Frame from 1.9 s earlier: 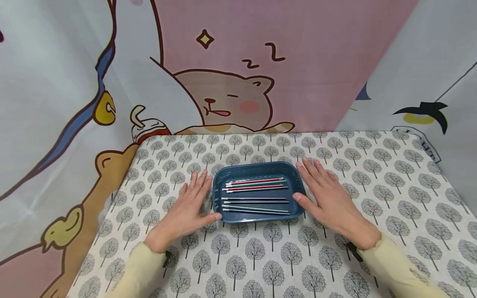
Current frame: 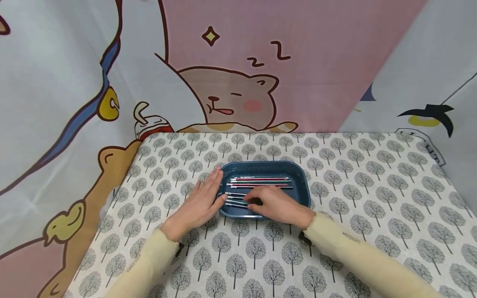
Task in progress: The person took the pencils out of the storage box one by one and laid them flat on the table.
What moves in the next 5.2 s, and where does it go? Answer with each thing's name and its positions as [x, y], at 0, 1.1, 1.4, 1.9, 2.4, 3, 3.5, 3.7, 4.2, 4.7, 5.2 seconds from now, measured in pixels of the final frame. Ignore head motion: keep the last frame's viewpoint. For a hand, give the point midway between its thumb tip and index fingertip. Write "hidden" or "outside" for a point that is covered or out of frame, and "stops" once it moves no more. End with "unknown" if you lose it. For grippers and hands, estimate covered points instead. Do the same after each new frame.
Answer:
green pencil: [259, 208] [258, 207] [258, 207] [258, 206] [259, 201] [264, 192] [274, 186] [281, 186] [303, 178] [334, 173] [346, 173]
right hand: [250, 204] [253, 209] [255, 209] [252, 204] [255, 201] [262, 193] [275, 188] [281, 187] [306, 179] [333, 173] [345, 172]

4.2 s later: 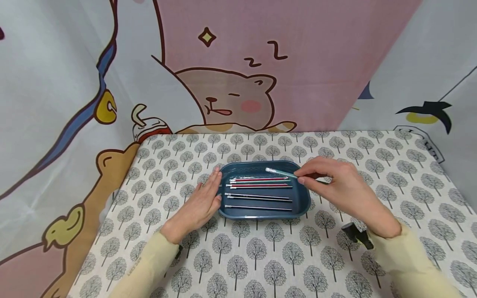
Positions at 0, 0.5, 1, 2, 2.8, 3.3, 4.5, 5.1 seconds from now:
green pencil: [303, 178] [334, 172] [346, 172] [345, 178] stops
right hand: [305, 179] [333, 172] [345, 171] [342, 178] [339, 181] [339, 182] [328, 169] [293, 179]

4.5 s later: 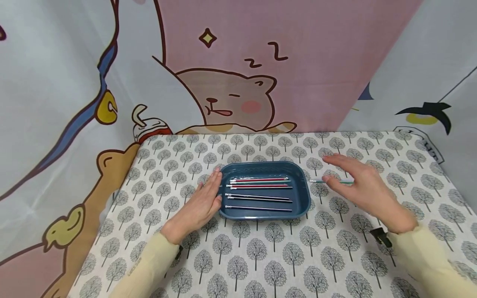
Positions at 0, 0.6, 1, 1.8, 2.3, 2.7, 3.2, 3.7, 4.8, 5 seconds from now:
dark blue pencil: [259, 209] [259, 209] [259, 209] [259, 209] [259, 209] [259, 209] [258, 209] [259, 208] [265, 195] [267, 194]
right hand: [328, 169] [294, 179] [264, 190] [248, 200] [249, 207] [251, 210] [255, 212] [256, 209] [266, 197] [269, 196]

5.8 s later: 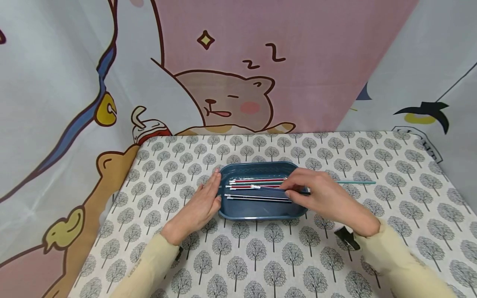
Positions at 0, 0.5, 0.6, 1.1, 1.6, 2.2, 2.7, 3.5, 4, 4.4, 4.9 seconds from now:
dark blue pencil: [287, 190] [308, 186] [313, 186] [334, 183] [343, 183] [347, 185] [344, 187] stops
right hand: [289, 193] [311, 188] [316, 188] [336, 184] [346, 183] [347, 185] [344, 188] [342, 188] [342, 189] [341, 190] [343, 186]

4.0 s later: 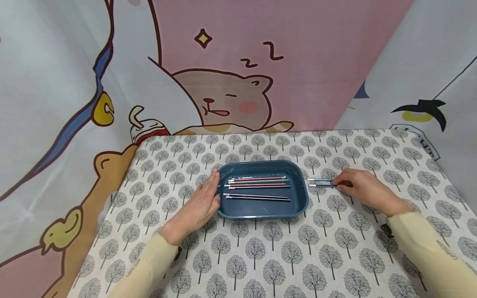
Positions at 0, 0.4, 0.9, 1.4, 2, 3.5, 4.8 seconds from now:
right hand: [341, 187] [339, 188] [342, 185] [326, 181] [280, 186] [247, 200] [250, 201]

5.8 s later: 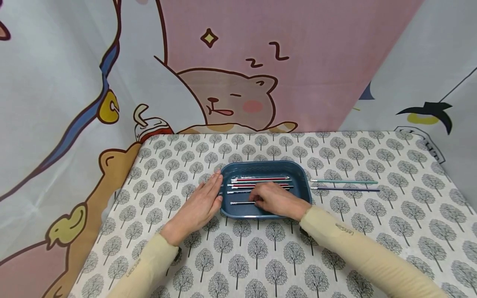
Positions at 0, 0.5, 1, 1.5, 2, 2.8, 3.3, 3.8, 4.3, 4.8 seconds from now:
black pencil: [262, 202] [262, 199] [261, 194] [264, 190] [267, 189] [282, 189] [300, 189] [323, 187] [343, 187] [356, 189]
right hand: [258, 203] [258, 201] [258, 195] [261, 192] [264, 192] [279, 191] [299, 190] [324, 188] [343, 189] [356, 191]

